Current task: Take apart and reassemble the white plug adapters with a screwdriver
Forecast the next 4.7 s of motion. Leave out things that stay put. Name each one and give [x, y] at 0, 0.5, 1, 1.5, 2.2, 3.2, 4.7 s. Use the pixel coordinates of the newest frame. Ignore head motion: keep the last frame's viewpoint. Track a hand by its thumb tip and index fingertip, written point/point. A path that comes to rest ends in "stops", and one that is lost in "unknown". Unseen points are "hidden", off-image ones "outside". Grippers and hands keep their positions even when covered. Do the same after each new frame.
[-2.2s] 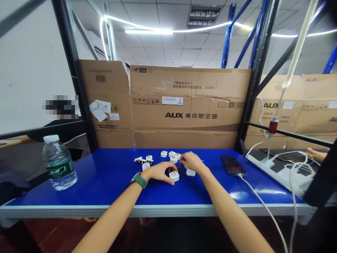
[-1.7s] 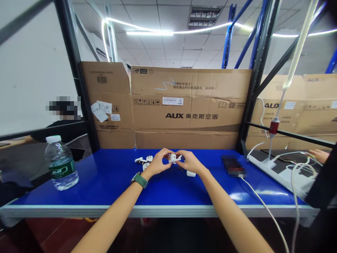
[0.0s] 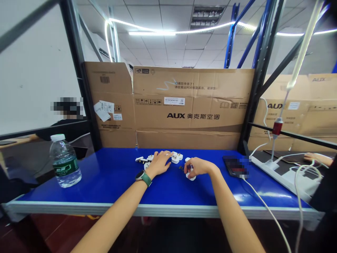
small screwdriver: hidden [183, 165] [184, 165] [179, 166] [178, 166] [178, 165] [184, 157]
white plug adapter: [175, 160] [170, 163] [176, 173] [178, 177] stops
left hand: [169, 163]/[173, 155] [169, 164]/[171, 162] [176, 179]/[180, 169] [178, 184]/[182, 175] [178, 184]/[181, 174] [178, 184]/[180, 175] [180, 168]/[180, 167]
right hand: [189, 177]/[186, 174] [180, 166]/[183, 169] [181, 162]/[187, 165] [181, 149]/[183, 157] [178, 153]/[177, 157] [179, 151]/[179, 155] [191, 144]/[192, 150]

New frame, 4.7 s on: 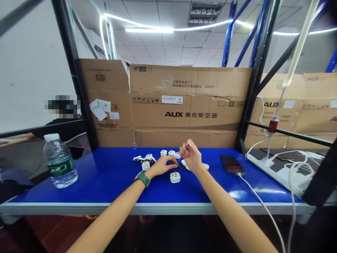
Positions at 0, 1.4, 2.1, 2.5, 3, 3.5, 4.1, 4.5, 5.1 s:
small screwdriver: [182, 155] hidden hidden hidden [186, 160] [183, 156] [182, 157] [181, 161] [177, 167]
white plug adapter: [175, 177] [174, 155] [162, 160] [157, 159] hidden hidden hidden hidden hidden
white plug adapter: [164, 153] [164, 153] [164, 153] [164, 153] [164, 153] [163, 155] [167, 166] [174, 174] [176, 176]
white adapter cover: hidden hidden [173, 176] [185, 174] [190, 170] [190, 170] [190, 170] [190, 170] hidden
left hand: [179, 166]/[178, 166] [174, 162]/[173, 154] [165, 163]/[166, 157] [159, 161]/[157, 158] [163, 158]/[164, 152] [164, 158]/[165, 152] [171, 170]/[169, 162] [175, 182]/[178, 172] [177, 184]/[179, 173]
right hand: [189, 143]/[190, 148] [175, 161]/[175, 156] [173, 183]/[170, 175] [185, 183]/[182, 174] [185, 164]/[183, 163] [181, 157]/[180, 155] [180, 150]/[184, 155] [184, 146]/[190, 151] [180, 147]/[183, 155]

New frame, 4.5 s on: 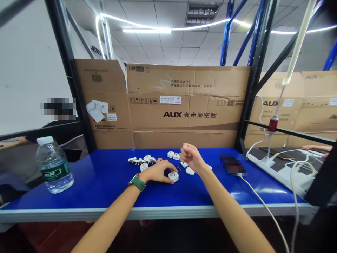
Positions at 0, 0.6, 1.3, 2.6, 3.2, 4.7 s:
small screwdriver: [181, 162] [176, 168] [175, 170] [174, 167] [175, 165] hidden
right hand: [183, 147]/[189, 152] [179, 148]/[182, 156] [176, 150]/[178, 158] [176, 153]/[171, 158] [178, 148]/[175, 154] [176, 176]/[175, 177]

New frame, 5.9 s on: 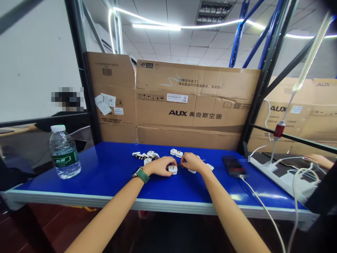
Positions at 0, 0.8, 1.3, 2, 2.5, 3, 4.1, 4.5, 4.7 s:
white plug adapter: [173, 169] [175, 156] [165, 159] hidden hidden hidden hidden hidden hidden
white plug adapter: [179, 154] [179, 154] [179, 154] [179, 154] [180, 154] [176, 174] stops
white adapter cover: hidden hidden [178, 174] [192, 171] [192, 171] hidden hidden hidden hidden
left hand: [171, 173]/[177, 168] [177, 162]/[174, 153] [169, 163]/[168, 159] [165, 157]/[166, 154] [172, 160]/[173, 156] [173, 160]/[175, 159] [178, 180]/[179, 173] stops
right hand: [183, 164]/[182, 165] [176, 159]/[176, 151] [176, 178]/[177, 174] [182, 157]/[179, 151] [179, 158]/[178, 152] [176, 177]/[177, 170] [181, 148]/[183, 155] [179, 149]/[179, 152] [180, 148]/[179, 154]

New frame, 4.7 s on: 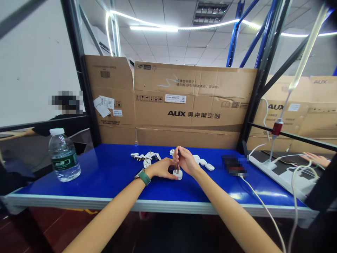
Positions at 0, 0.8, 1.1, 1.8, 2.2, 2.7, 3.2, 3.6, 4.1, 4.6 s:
small screwdriver: [178, 162] [178, 165] [178, 165] [178, 162] [177, 162] [177, 159] [178, 159] [180, 157] [185, 156] [189, 153]
left hand: [178, 180]/[179, 172] [178, 180]/[179, 173] [177, 180]/[179, 173] [177, 180]/[178, 172] [178, 180]/[178, 173] [178, 179]/[177, 172] [178, 179]/[178, 173] [178, 180]/[178, 173] [179, 179]/[180, 172] [179, 163]/[179, 165]
right hand: [179, 148]/[178, 154] [180, 148]/[183, 154] [180, 148]/[183, 153] [179, 149]/[180, 154] [177, 150]/[173, 155] [177, 151]/[175, 156] [180, 147]/[178, 152] [183, 144]/[178, 150] [197, 137]/[191, 145] [200, 137]/[195, 146]

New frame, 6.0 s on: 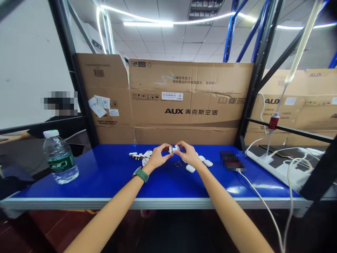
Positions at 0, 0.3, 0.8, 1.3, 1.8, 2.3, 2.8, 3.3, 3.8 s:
small screwdriver: hidden hidden hidden hidden [187, 147] [184, 157] [181, 165] stops
white plug adapter: [172, 150] [167, 154] [161, 158] hidden hidden hidden hidden hidden hidden
white plug adapter: [171, 150] [171, 150] [171, 150] [173, 149] [178, 152] [179, 174] stops
white adapter cover: [177, 148] [176, 164] [188, 172] [193, 168] [193, 168] [193, 168] hidden hidden hidden
left hand: [174, 155]/[172, 148] [169, 158]/[170, 152] [162, 160]/[162, 157] [174, 153]/[174, 147] [176, 158]/[181, 152] [178, 182]/[184, 172] stops
right hand: [174, 151]/[176, 147] [172, 165]/[174, 163] [184, 172]/[183, 168] [186, 152]/[181, 150] [186, 140]/[187, 144] [188, 138]/[192, 149] [181, 143]/[187, 155] [179, 144]/[186, 155] [178, 145]/[182, 154]

